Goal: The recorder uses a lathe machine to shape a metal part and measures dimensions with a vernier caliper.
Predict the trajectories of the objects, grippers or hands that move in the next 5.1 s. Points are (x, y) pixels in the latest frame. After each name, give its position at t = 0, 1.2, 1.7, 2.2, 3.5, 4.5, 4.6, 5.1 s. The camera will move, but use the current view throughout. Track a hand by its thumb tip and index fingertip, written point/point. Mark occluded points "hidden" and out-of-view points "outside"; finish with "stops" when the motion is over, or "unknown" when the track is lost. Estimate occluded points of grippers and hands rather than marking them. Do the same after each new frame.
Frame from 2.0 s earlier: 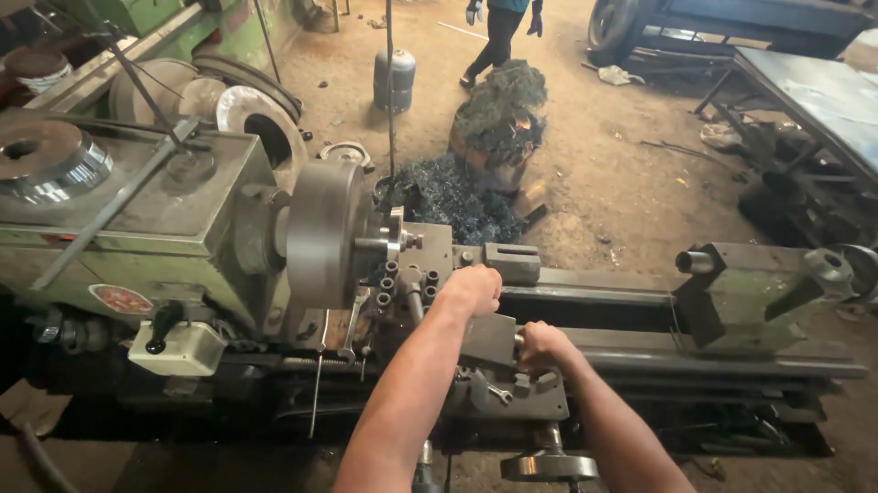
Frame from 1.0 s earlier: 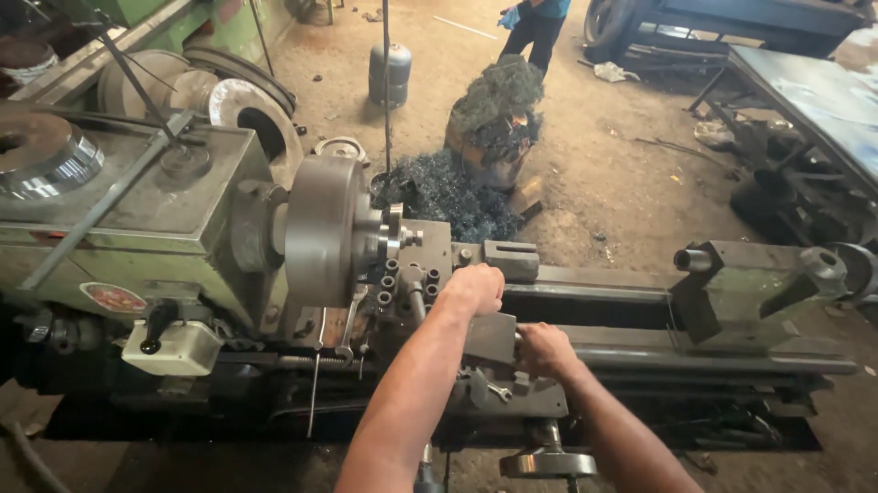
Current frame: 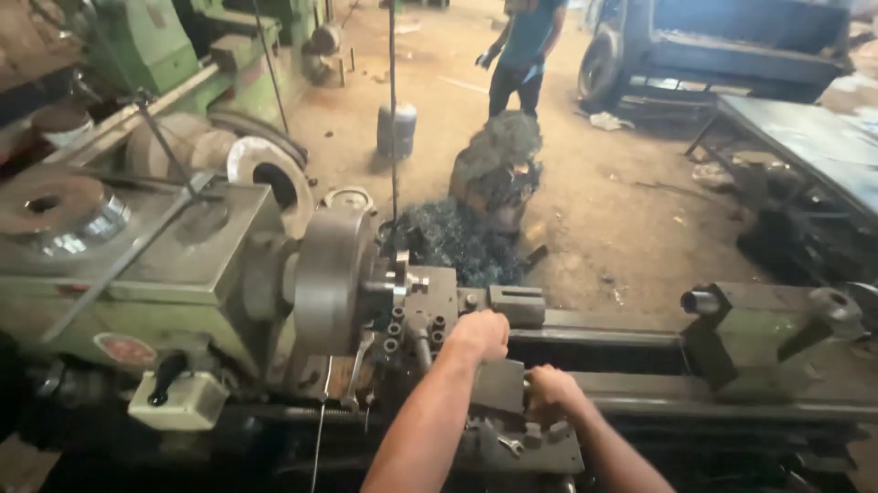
left hand: (497, 329)/(497, 326) (508, 338)/(508, 329) stops
right hand: (528, 393)/(520, 366) (531, 400)/(528, 380) (532, 402)/(528, 379) (532, 396)/(528, 375) (534, 403)/(527, 383) stops

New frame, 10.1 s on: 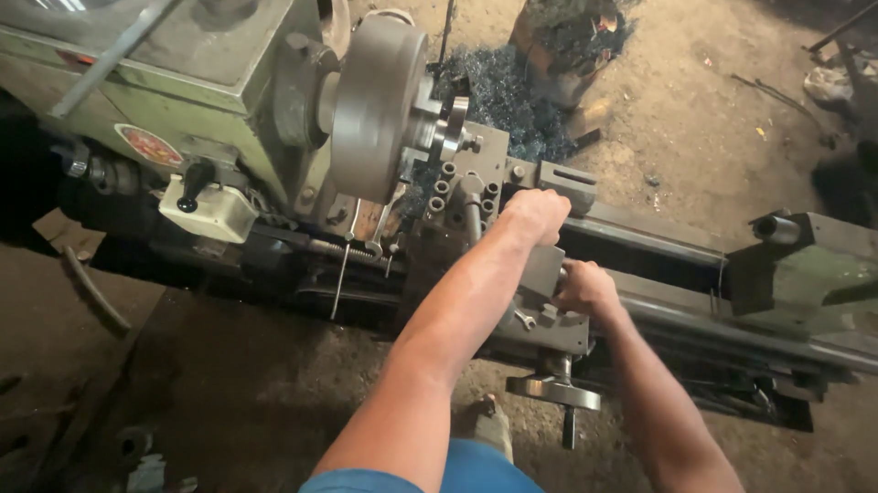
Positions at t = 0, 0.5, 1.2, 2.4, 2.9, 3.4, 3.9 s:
left hand: (546, 236)/(550, 223) (544, 233)/(549, 222) (544, 234)/(550, 224) (548, 240)/(553, 227) (541, 242)/(542, 235) (542, 247)/(539, 241) (539, 241)/(530, 238)

